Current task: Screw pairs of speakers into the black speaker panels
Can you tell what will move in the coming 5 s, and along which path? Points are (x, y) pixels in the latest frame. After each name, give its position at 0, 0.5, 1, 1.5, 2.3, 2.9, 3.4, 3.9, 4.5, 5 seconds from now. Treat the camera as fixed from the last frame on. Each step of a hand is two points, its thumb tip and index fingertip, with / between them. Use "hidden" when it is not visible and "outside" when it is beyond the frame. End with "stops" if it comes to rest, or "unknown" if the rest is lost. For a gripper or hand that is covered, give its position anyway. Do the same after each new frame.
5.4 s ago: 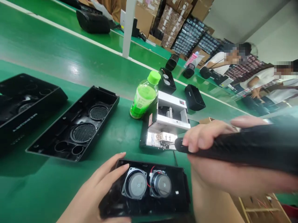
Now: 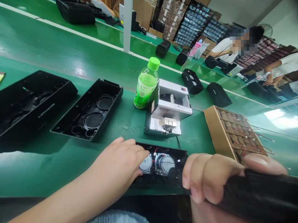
black electric screwdriver: hidden (221, 182) (207, 182) (180, 222) (217, 153) (238, 115) (190, 140) (173, 133) (170, 133) hidden
black panel with two speakers: (155, 167) (154, 168) (155, 166) (155, 170) (161, 169) (159, 170) (156, 168) stops
left hand: (138, 171)/(146, 161) (138, 170)/(144, 164) (139, 171)/(143, 166) (138, 170)/(143, 168) (144, 171)/(150, 166) (139, 194)/(136, 139) (142, 195)/(138, 138) (143, 198)/(138, 137) (145, 195)/(140, 138) (145, 191)/(141, 140)

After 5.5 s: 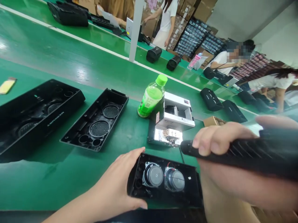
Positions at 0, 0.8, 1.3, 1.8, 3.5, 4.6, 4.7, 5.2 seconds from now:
black electric screwdriver: hidden (253, 180) (220, 213) (258, 140) hidden (227, 137) (246, 136) outside
small metal screw: hidden hidden hidden hidden hidden hidden (148, 152) (176, 167)
left hand: (145, 206)/(142, 150) (146, 206)/(143, 149) (146, 221)/(143, 147) (148, 173)/(146, 178) (141, 162)/(146, 171) unknown

